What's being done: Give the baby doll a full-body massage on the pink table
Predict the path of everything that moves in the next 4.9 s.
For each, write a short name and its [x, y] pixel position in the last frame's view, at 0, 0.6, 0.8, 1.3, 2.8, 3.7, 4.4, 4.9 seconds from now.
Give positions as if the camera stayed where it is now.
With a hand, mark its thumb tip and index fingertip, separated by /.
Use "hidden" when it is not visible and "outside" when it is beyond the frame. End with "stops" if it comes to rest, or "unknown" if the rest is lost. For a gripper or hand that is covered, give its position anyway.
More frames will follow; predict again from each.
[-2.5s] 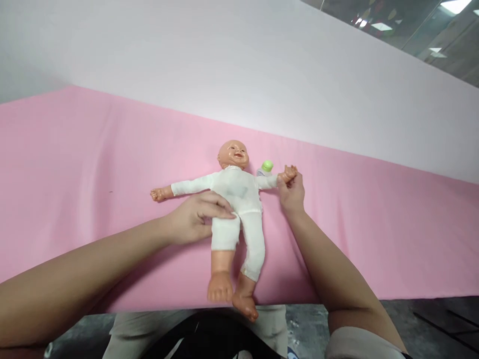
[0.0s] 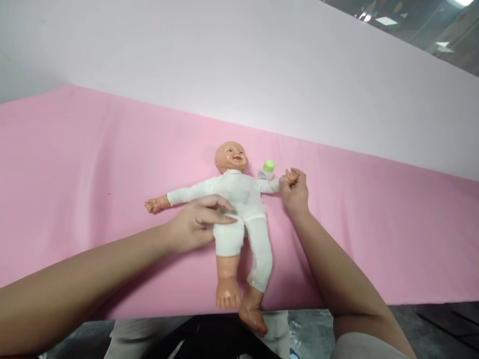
left hand: [228, 231]/[238, 225] [222, 209]/[232, 204] [219, 200]/[223, 204] [225, 234]/[236, 231] [229, 246]/[238, 244] [218, 205]/[217, 211] [222, 219]/[224, 226] [216, 203]/[217, 209]
right hand: [280, 180]/[289, 170] [271, 183]/[275, 171] [257, 193]/[249, 183] [283, 178]/[292, 168] [282, 181]/[292, 174] [267, 186]/[268, 172] [277, 181]/[286, 171] [257, 192]/[255, 180]

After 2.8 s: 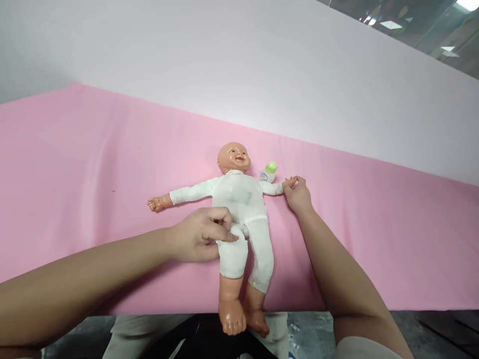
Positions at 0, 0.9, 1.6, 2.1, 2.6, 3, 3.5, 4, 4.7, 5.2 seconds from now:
baby doll in white outfit: [240, 205] [239, 207] [239, 206] [239, 207] [239, 208] [238, 208] [231, 201] stops
left hand: [232, 246]/[241, 244] [221, 205]/[220, 211] [224, 219]/[227, 226] [219, 203]/[220, 209] [233, 257]/[231, 259] [227, 260]/[229, 256] [224, 198]/[217, 188] [222, 195]/[201, 166] [220, 196]/[229, 192] [196, 173]/[183, 156]
right hand: [284, 183]/[294, 176] [269, 188]/[270, 173] [279, 183]/[288, 173] [259, 193]/[257, 181] [285, 184]/[298, 173] [277, 194]/[281, 178] [251, 229]/[239, 205] [234, 277]/[221, 267] [233, 239]/[236, 202] [226, 339]/[229, 287]

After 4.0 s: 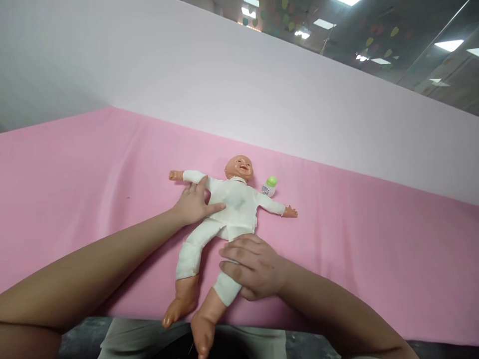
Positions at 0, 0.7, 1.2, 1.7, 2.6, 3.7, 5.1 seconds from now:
left hand: [224, 204]/[207, 177] [222, 205]/[231, 202] [202, 184]/[192, 168] [223, 207]/[230, 193] unknown
right hand: [231, 281]/[220, 270] [233, 245]/[237, 210] [220, 347]/[226, 294] [238, 253]/[243, 221] [219, 335]/[222, 286] [219, 331]/[229, 289] [227, 308]/[226, 276]

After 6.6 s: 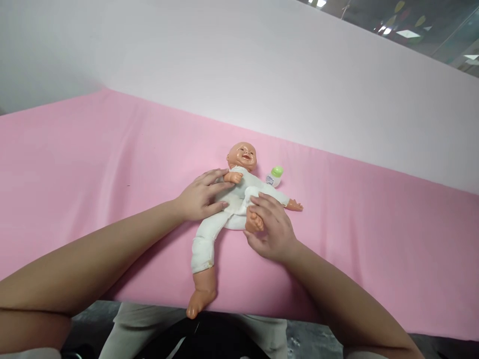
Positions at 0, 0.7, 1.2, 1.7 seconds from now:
left hand: [226, 203]/[234, 185] [200, 168]/[195, 159] [225, 200]/[232, 181] [216, 181]/[218, 166]
right hand: [248, 229]/[249, 210] [223, 322]/[238, 273] [236, 269]/[245, 233] [231, 271]/[237, 236]

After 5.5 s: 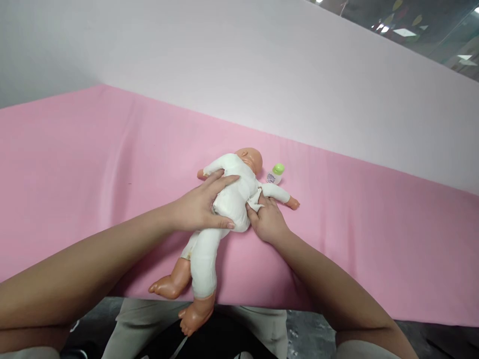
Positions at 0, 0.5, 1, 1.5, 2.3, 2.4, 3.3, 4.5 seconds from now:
baby doll in white outfit: [233, 198] [238, 194] [240, 194] [241, 195] [239, 193] [240, 193] [241, 198] [239, 208]
left hand: [234, 225]/[237, 176] [229, 207]/[229, 180] unknown
right hand: [247, 205]/[252, 187] [239, 213]/[251, 188] [241, 223]/[250, 187] [246, 221]/[254, 186] [250, 212]/[250, 201] [250, 212]/[248, 205] [243, 216]/[242, 209] [246, 214]/[243, 201]

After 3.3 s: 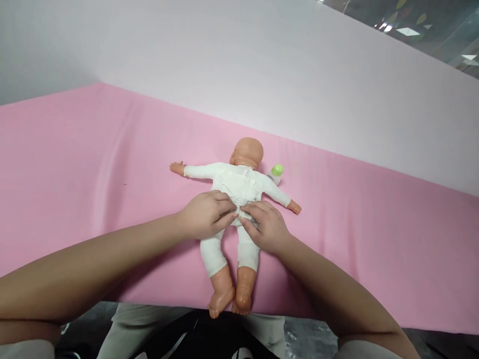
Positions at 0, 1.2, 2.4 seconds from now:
baby doll in white outfit: [238, 200] [236, 211] [234, 215]
left hand: [236, 215]/[236, 214] [232, 215]/[241, 206] [234, 212]/[241, 191]
right hand: [240, 219]/[239, 211] [243, 217]/[240, 203] [240, 217]/[241, 194]

